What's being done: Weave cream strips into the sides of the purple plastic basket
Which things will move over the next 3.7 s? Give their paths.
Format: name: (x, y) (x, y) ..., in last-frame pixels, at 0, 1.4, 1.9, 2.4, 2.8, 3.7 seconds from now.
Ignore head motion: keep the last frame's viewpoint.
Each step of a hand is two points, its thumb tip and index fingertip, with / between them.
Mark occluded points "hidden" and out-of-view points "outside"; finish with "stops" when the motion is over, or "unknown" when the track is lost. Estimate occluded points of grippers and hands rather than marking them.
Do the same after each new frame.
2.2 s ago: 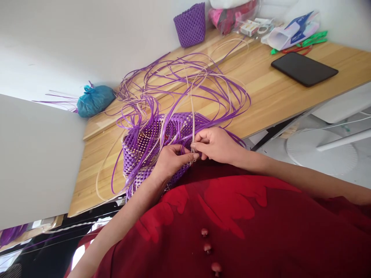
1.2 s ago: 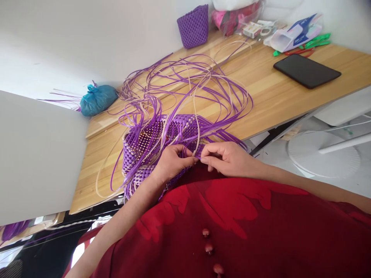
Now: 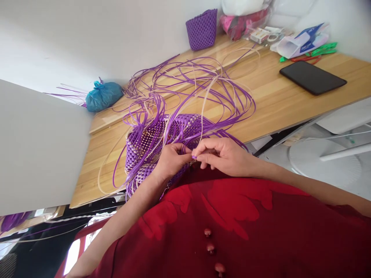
cream plastic strip: (202, 117) (218, 120) stops
right hand: (198, 157)/(197, 160) (196, 149)/(195, 149) (195, 155)/(189, 151) (199, 146)/(196, 148) stops

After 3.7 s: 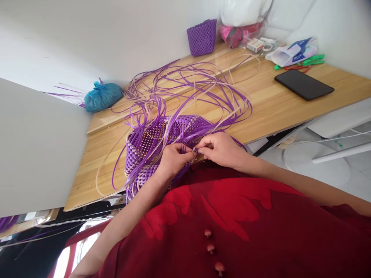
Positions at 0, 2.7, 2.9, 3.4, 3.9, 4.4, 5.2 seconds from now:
half-woven purple and cream basket: (162, 150) (161, 151) (161, 153) (168, 151) (174, 152) (169, 154) (172, 151)
cream plastic strip: (217, 122) (216, 126) (216, 129) (204, 131) (211, 131) (214, 114) (216, 127)
left hand: (196, 154)/(192, 155) (196, 154)/(193, 156) (197, 156)/(194, 159) (207, 162)/(202, 160) (214, 167)/(209, 166) (213, 170)/(211, 166) (210, 165)/(204, 161)

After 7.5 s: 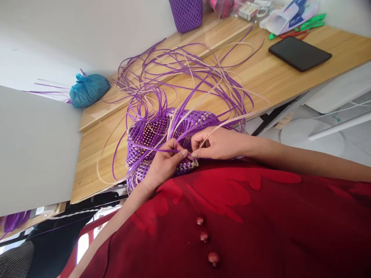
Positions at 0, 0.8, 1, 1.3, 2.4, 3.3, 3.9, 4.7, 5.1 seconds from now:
half-woven purple and cream basket: (161, 143) (161, 143) (159, 143) (159, 143) (163, 131) (165, 137) (160, 138) (157, 140) (156, 140)
cream plastic strip: (223, 125) (222, 125) (221, 128) (218, 123) (199, 110) (204, 135) (197, 132) (194, 135) (194, 135)
left hand: (190, 151)/(183, 154) (200, 158)/(193, 158) (195, 154)/(189, 159) (190, 153)/(184, 158) (186, 143)/(177, 147) (191, 150)/(183, 154) (187, 150)/(186, 156) (186, 151)/(182, 155) (185, 149)/(180, 156)
right hand: (195, 155)/(199, 155) (198, 155)/(200, 158) (198, 153)/(200, 155) (196, 151)/(199, 153) (197, 152)/(199, 152) (202, 160)/(212, 165) (199, 158)/(207, 164) (191, 160)/(196, 163) (189, 162)/(194, 166)

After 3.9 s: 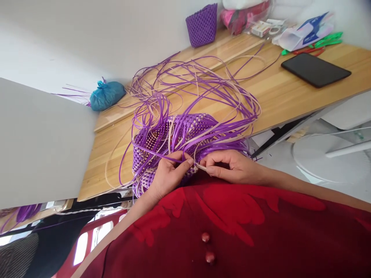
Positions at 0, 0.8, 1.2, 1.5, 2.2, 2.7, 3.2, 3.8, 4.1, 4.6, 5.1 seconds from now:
half-woven purple and cream basket: (169, 145) (165, 147) (165, 147) (165, 147) (165, 146) (165, 145) (165, 143) (165, 143) (165, 145) (163, 146) (160, 146)
cream plastic strip: (206, 142) (202, 144) (202, 145) (202, 146) (200, 143) (199, 142) (196, 141) (196, 141) (195, 141) (192, 167) (248, 118)
left hand: (194, 159)/(193, 164) (194, 159)/(189, 164) (192, 158)/(187, 165) (192, 158)/(186, 165) (193, 156)/(188, 165) (195, 158)/(187, 166) (194, 162)/(189, 163) (191, 158)/(187, 158) (188, 156)/(186, 159) (187, 158)/(186, 160) (181, 154)/(180, 158)
right hand: (207, 169)/(215, 176) (198, 170)/(203, 173) (196, 172)/(200, 176) (200, 178)/(206, 181) (192, 175)/(199, 177) (194, 175)/(197, 181) (192, 169)/(198, 174) (189, 174)/(192, 176) (197, 171)/(202, 179) (192, 141)/(194, 144) (194, 141)/(190, 146)

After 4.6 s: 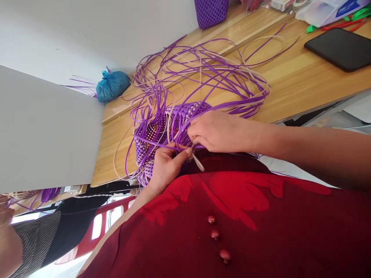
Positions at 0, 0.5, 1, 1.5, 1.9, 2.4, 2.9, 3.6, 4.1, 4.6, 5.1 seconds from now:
cream plastic strip: (197, 159) (261, 108) (264, 113) (271, 119) (271, 123) (271, 118) (273, 121) (272, 121) hidden hidden hidden
bunch of long purple and cream strands: (227, 81) (227, 81) (227, 81) (227, 81) (227, 81) (227, 81) (227, 81) (227, 81) (236, 76) (215, 88) (192, 91)
left hand: (192, 150)/(191, 152) (187, 146)/(185, 150) (188, 145)/(187, 151) (190, 145)/(191, 151) (191, 144)/(192, 150) (182, 127)/(191, 131) (199, 148)/(195, 137) (202, 156)/(197, 150) (206, 142)/(202, 126) (198, 141)/(193, 137) (198, 139)/(194, 137)
right hand: (197, 132)/(200, 136) (200, 133)/(196, 138) (192, 140)/(195, 144) (201, 137)/(197, 143) (202, 134)/(196, 140) (203, 138)/(193, 135) (214, 135)/(205, 137) (212, 147)/(213, 148) (222, 106)/(221, 111) (219, 76)/(217, 93) (196, 77)/(196, 86)

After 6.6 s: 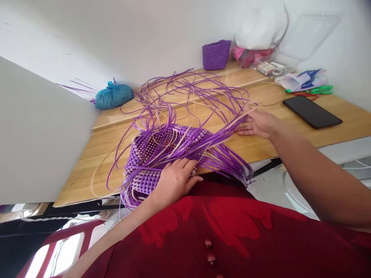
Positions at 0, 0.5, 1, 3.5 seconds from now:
half-woven purple and cream basket: (164, 158) (166, 158) (162, 158) (175, 159)
bunch of long purple and cream strands: (226, 124) (217, 115) (217, 115) (212, 48)
left hand: (201, 177)/(197, 165) (193, 173)/(197, 161) (196, 172)/(196, 157) (208, 182)/(209, 177)
right hand: (245, 108)/(236, 118) (210, 173)/(205, 174) (203, 169)/(198, 163) outside

